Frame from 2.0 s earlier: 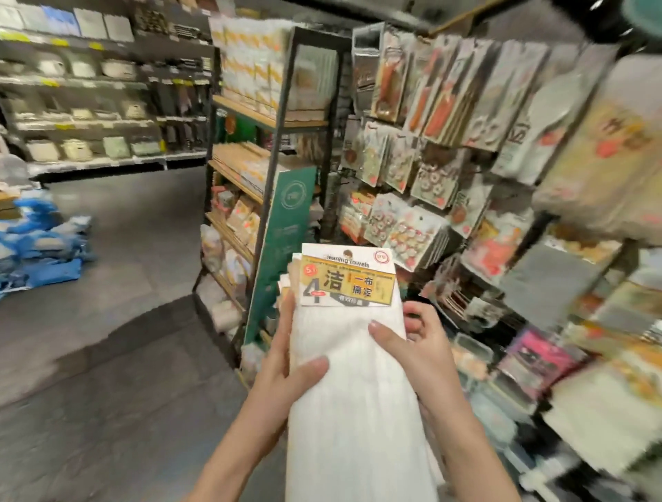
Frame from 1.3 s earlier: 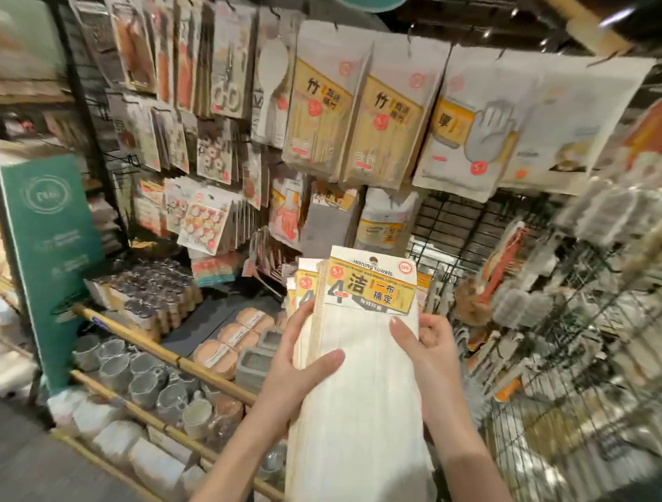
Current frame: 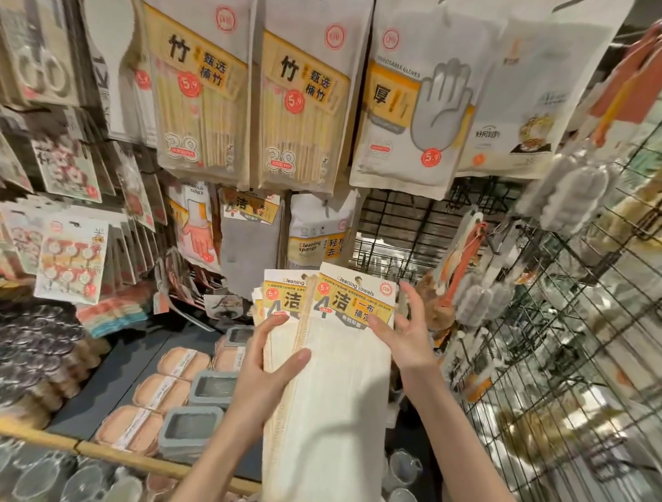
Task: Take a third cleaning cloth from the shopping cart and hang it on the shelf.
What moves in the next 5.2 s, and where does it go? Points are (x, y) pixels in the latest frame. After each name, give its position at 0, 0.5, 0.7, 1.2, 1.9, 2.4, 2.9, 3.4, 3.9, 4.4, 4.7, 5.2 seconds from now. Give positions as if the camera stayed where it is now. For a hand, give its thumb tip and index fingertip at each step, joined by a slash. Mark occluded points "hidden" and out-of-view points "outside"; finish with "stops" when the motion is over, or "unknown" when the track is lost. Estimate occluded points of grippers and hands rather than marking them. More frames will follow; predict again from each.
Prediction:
white cleaning cloth pack with yellow label: (336, 393) (353, 388) (355, 386) (354, 371) (354, 378) (355, 371) (344, 354) (347, 345) (353, 355) (353, 355) (353, 355) hidden
white cleaning cloth pack with yellow label: (283, 378) (282, 360) (277, 357) (272, 354) (278, 351) (279, 349) (278, 348) (279, 359) (285, 384) (287, 402) (291, 401) (325, 391)
left hand: (307, 349)/(289, 316) (277, 335)/(262, 304) (271, 334)/(258, 303) (264, 337)/(248, 307) (270, 334)/(253, 305) (272, 334)/(254, 305) (271, 334)/(253, 304) (269, 342)/(252, 311) (267, 359)/(252, 315) (266, 376)/(230, 327) (277, 375)/(236, 323) (253, 348)/(238, 307)
right hand: (368, 317)/(392, 283) (377, 336)/(382, 305) (379, 342)/(381, 311) (376, 334)/(377, 311) (368, 340)/(374, 320) (366, 337)/(370, 315) (364, 331)/(362, 311) (361, 325)/(361, 303) (293, 325)/(304, 304) (297, 339)/(316, 316) (306, 331)/(326, 290) (347, 333)/(347, 307)

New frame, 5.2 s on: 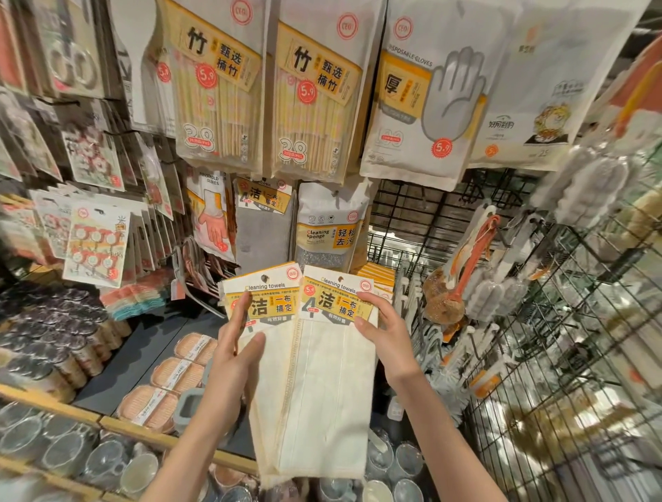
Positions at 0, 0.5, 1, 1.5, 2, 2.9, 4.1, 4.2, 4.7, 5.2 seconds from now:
white cleaning cloth pack with yellow label: (331, 375) (354, 390) (357, 371) (359, 372) (359, 371) (353, 340) (356, 346) (356, 346) hidden hidden
white cleaning cloth pack with yellow label: (271, 373) (273, 357) (274, 358) (282, 351) (288, 352) (287, 347) (293, 391) (295, 392) (318, 387) (344, 382)
white cleaning cloth pack with yellow label: hidden hidden hidden hidden hidden hidden (250, 360) (252, 361) (274, 357) (269, 350)
left hand: (263, 330)/(249, 290) (256, 319)/(241, 280) (249, 319)/(237, 285) (259, 317)/(248, 282) (267, 319)/(254, 283) (265, 314)/(241, 273) (279, 346)/(251, 305) (282, 347)/(251, 305) (269, 335)/(254, 294) (257, 327)/(241, 289)
right hand: (354, 320)/(355, 295) (375, 345)/(376, 324) (380, 338)/(380, 319) (379, 342)/(379, 325) (378, 342)/(376, 324) (363, 322)/(372, 304) (319, 330)/(330, 306) (322, 332)/(334, 304) (356, 335)/(371, 308) (378, 337)/(380, 322)

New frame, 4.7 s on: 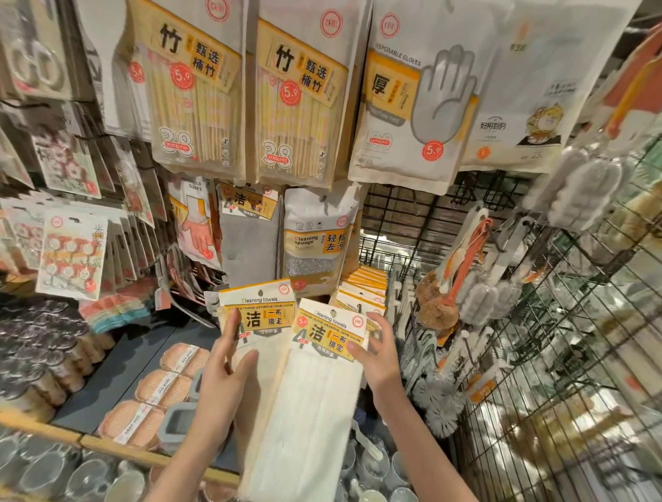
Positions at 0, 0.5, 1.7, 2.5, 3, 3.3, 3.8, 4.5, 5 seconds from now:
white cleaning cloth pack with yellow label: (308, 404) (336, 395) (339, 386) (348, 360) (346, 359) (351, 355) hidden hidden hidden
white cleaning cloth pack with yellow label: (261, 375) (255, 367) (256, 365) (262, 364) (271, 367) (296, 375) (343, 399) (353, 386) (349, 364)
left hand: (255, 350)/(238, 308) (243, 342)/(224, 302) (238, 341)/(221, 301) (244, 341)/(227, 301) (255, 343)/(237, 302) (280, 348)/(266, 306) (331, 367)/(330, 326) (336, 362)/(338, 321) (331, 352)/(333, 314)
right hand: (347, 346)/(362, 318) (370, 347)/(372, 330) (374, 355)/(366, 336) (365, 339)/(365, 317) (360, 334)/(364, 313) (350, 320)/(354, 301) (368, 353)/(369, 337) (379, 344)/(378, 327) (365, 343)/(367, 319)

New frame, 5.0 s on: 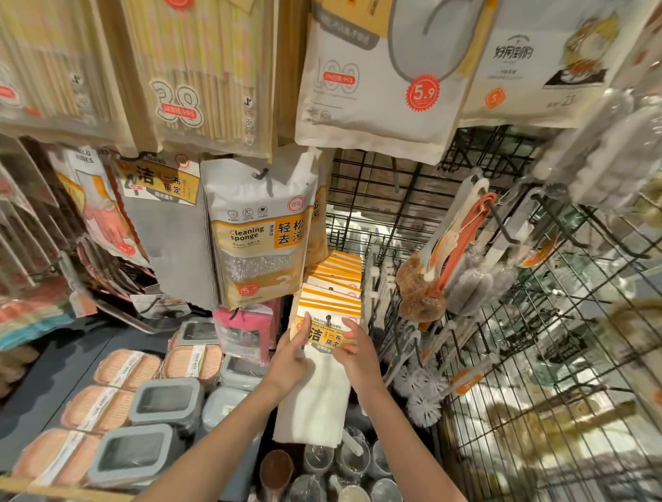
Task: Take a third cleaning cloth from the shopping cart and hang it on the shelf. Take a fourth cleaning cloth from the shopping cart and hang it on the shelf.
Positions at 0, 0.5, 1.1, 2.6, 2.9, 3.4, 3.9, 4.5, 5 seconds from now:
white cleaning cloth pack with yellow label: (318, 378) (322, 352) (320, 357) hidden hidden hidden hidden hidden hidden
left hand: (296, 363)/(297, 315) (307, 344)/(305, 295) (323, 352)/(314, 321) unknown
right hand: (336, 351)/(339, 321) (337, 336)/(340, 304) (327, 349)/(338, 310) unknown

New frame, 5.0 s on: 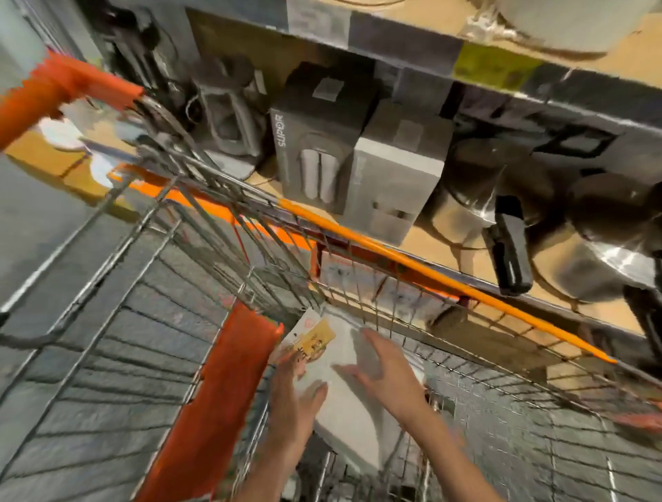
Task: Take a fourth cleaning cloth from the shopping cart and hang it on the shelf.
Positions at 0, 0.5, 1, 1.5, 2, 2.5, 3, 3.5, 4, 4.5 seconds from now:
bunch of fluffy white and grey cleaning cloths: (346, 388) (346, 388) (348, 397) (346, 398) (345, 399) (346, 400) (346, 402) (345, 406) (337, 394) (414, 325)
left hand: (323, 389)/(302, 357) (326, 376)/(285, 355) (328, 389)/(275, 362) (328, 389)/(270, 366) (326, 392)/(267, 366) (327, 391)/(268, 365) (327, 392)/(266, 367) (326, 397)/(266, 370) (340, 395)/(265, 350) (353, 298)/(153, 139)
right hand: (343, 364)/(361, 325) (322, 346)/(343, 311) (318, 362)/(330, 322) (311, 356)/(328, 320) (311, 361)/(321, 325) (312, 360)/(325, 319) (308, 365)/(320, 327) (308, 371)/(317, 335) (322, 367)/(338, 328) (409, 214)/(488, 74)

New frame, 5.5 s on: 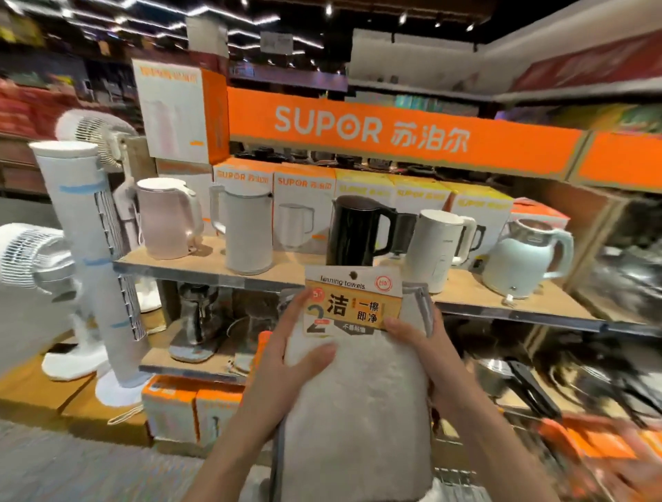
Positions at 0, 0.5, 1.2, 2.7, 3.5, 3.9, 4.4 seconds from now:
bunch of fluffy white and grey cleaning cloths: (354, 391) (465, 501) outside hidden hidden hidden hidden
left hand: (341, 348)/(313, 293) (453, 449)/(423, 359) outside unknown
right hand: (379, 323)/(405, 290) (510, 420)/(559, 348) unknown

